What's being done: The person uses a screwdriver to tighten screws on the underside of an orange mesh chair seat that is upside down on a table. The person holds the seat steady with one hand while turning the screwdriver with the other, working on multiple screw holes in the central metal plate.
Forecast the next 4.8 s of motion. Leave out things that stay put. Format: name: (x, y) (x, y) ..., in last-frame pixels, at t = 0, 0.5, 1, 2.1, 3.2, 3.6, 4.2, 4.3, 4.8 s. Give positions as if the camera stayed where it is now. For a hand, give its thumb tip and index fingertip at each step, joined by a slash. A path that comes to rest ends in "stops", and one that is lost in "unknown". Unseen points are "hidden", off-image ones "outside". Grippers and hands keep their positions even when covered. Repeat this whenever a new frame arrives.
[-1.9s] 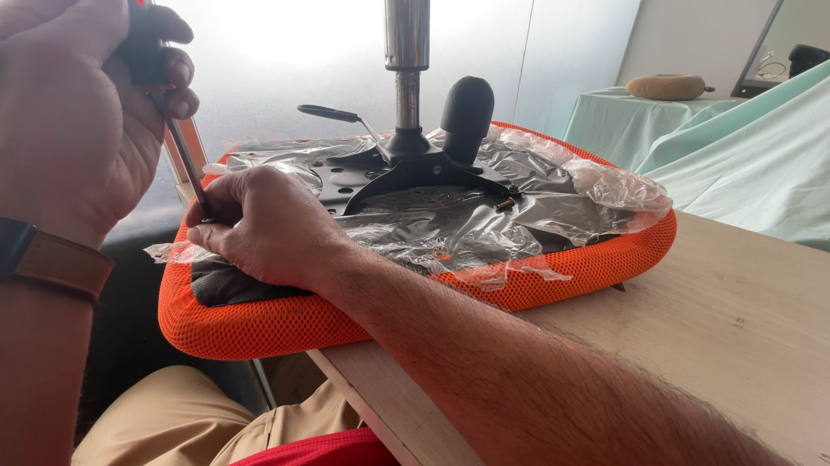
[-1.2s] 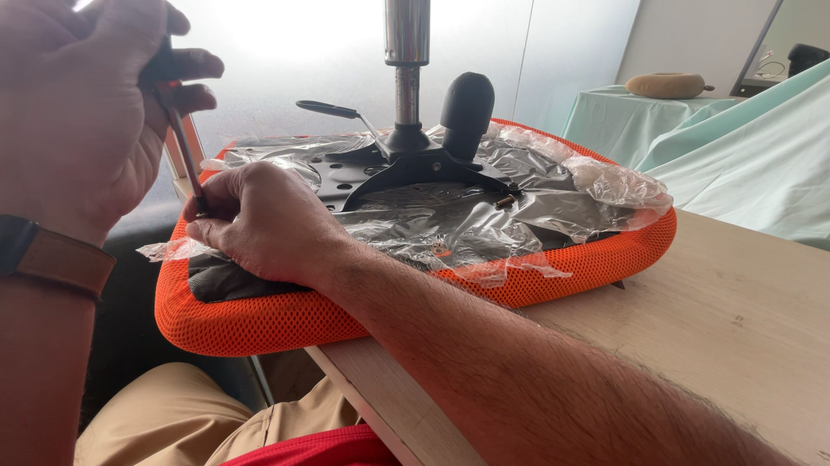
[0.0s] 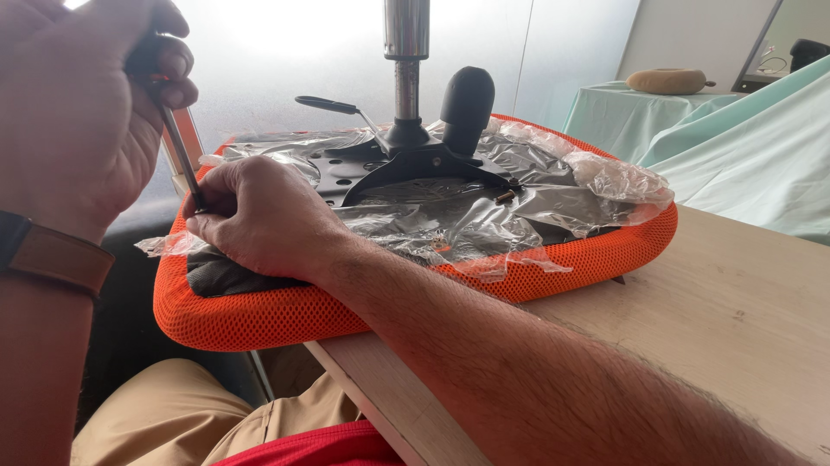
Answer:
red and black screwdriver: (154, 83) (151, 82) (164, 87) (119, 74) (150, 83) (138, 82) (134, 78) (141, 78) (145, 82)
small dark screw: (202, 212) (210, 210) (223, 209) (202, 206) (203, 211) (204, 213) (212, 209) stops
left hand: outside/(157, 21) outside/(141, 25) (147, 6)/(168, 22) (67, 15)/(108, 55) outside/(142, 39) outside/(152, 16) (91, 23)/(140, 44) (97, 21)/(140, 31) (96, 14)/(140, 41)

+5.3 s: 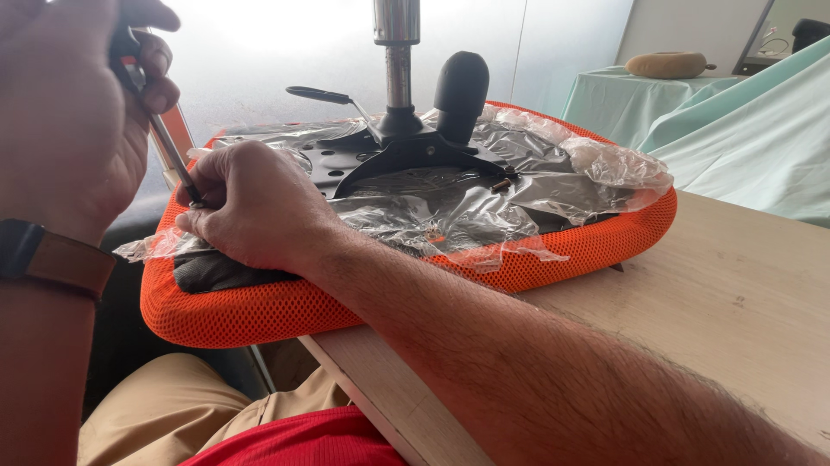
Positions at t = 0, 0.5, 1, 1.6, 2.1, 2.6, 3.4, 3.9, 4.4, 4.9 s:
red and black screwdriver: (132, 75) (131, 75) (129, 68) (137, 74) (136, 69) (140, 71) (125, 75) (145, 80) (148, 92) (114, 86)
left hand: (114, 2)/(156, 17) (100, 12)/(139, 31) (103, 2)/(130, 25) outside/(142, 17) outside/(136, 10) outside outside outside (126, 2)/(139, 3) outside/(86, 23)
right hand: (183, 225)/(186, 199) (180, 222)/(183, 200) (187, 223)/(188, 197) (188, 221)/(191, 203) (185, 225)/(183, 202) (186, 227)/(189, 204) (190, 222)/(196, 196) (188, 229)/(192, 202) (192, 229)/(203, 207) (184, 240)/(196, 229)

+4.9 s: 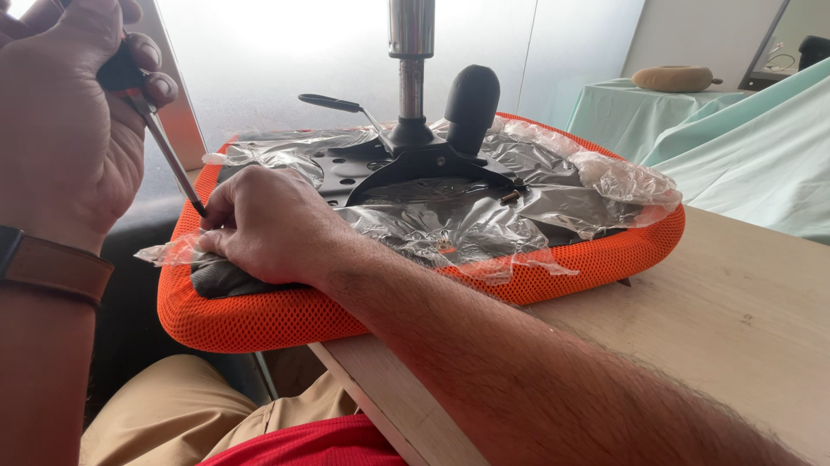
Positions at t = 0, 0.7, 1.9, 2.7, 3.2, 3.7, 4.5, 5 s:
red and black screwdriver: (136, 96) (71, 78) (93, 80) (104, 86) (118, 99) (125, 101) (142, 117) (176, 127)
left hand: (93, 7)/(113, 35) (26, 35)/(46, 52) (42, 35)/(72, 59) (57, 37)/(82, 61) (89, 41)/(102, 69) (92, 39)/(103, 64) (100, 33)/(122, 61) (160, 48)/(133, 25)
right hand: (198, 247)/(209, 236) (207, 223)/(208, 199) (211, 219)/(211, 201) (213, 218)/(214, 203) (272, 201)/(273, 193) (352, 209)/(351, 204) (200, 254)/(218, 239) (241, 244)/(223, 237)

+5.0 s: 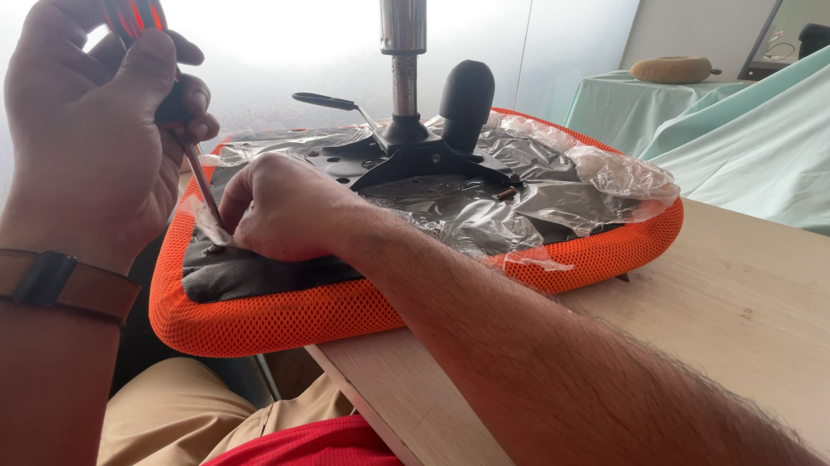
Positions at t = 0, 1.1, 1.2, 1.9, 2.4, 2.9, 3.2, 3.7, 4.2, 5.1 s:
red and black screwdriver: (178, 124) (168, 125) (168, 127) (169, 125) (180, 132) (187, 134) (185, 130) (208, 128) (194, 128) (170, 128)
left hand: (161, 44)/(134, 21) (136, 36)/(156, 43) (143, 36)/(157, 43) (118, 21)/(158, 64) (154, 39)/(156, 30) (167, 48)/(163, 36) (171, 35)/(168, 27) (199, 47)/(215, 59) (171, 27)/(191, 27) (109, 7)/(158, 41)
right hand: (243, 242)/(224, 236) (218, 250)/(210, 231) (224, 249)/(212, 238) (255, 236)/(234, 239) (203, 251)/(218, 231) (207, 241)/(223, 228) (206, 242)/(218, 228) (202, 242)/(230, 241) (209, 249)/(228, 242) (203, 256)/(221, 239)

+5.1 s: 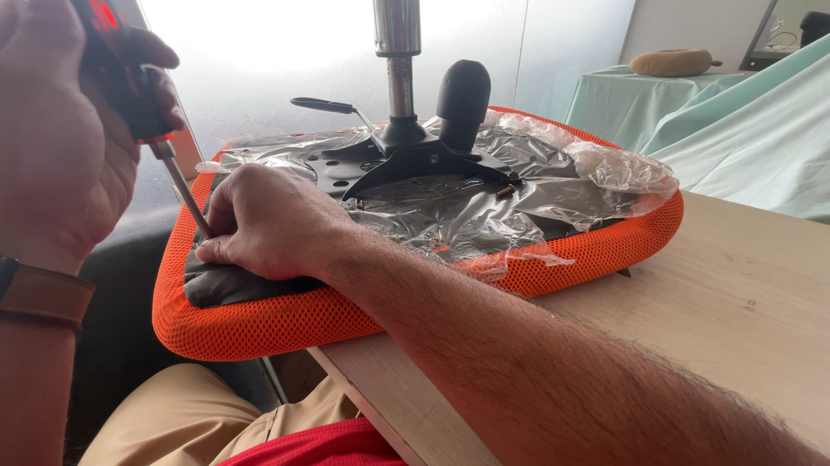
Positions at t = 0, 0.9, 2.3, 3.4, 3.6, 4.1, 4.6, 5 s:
red and black screwdriver: (154, 135) (146, 135) (152, 138) (174, 132) (153, 141) (149, 142) (158, 138) (159, 139)
left hand: (86, 14)/(139, 47) (24, 15)/(110, 46) (115, 20)/(138, 44) (133, 49)/(167, 54) (149, 38)/(168, 60) (139, 40)/(160, 65) (169, 51)/(140, 17) (121, 26)/(158, 56)

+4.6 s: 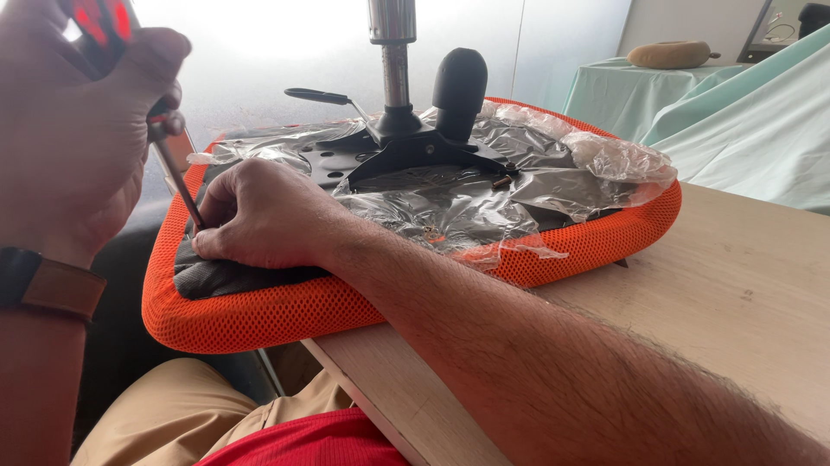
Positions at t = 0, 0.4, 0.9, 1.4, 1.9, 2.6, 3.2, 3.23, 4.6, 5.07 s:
left hand: (163, 37)/(133, 2) (113, 10)/(151, 42) (152, 41)/(148, 33) (128, 21)/(145, 29) (132, 13)/(148, 25) (92, 3)/(134, 31) (78, 13)/(137, 24) (89, 15)/(138, 23) (125, 22)/(114, 30) (150, 18)/(131, 1)

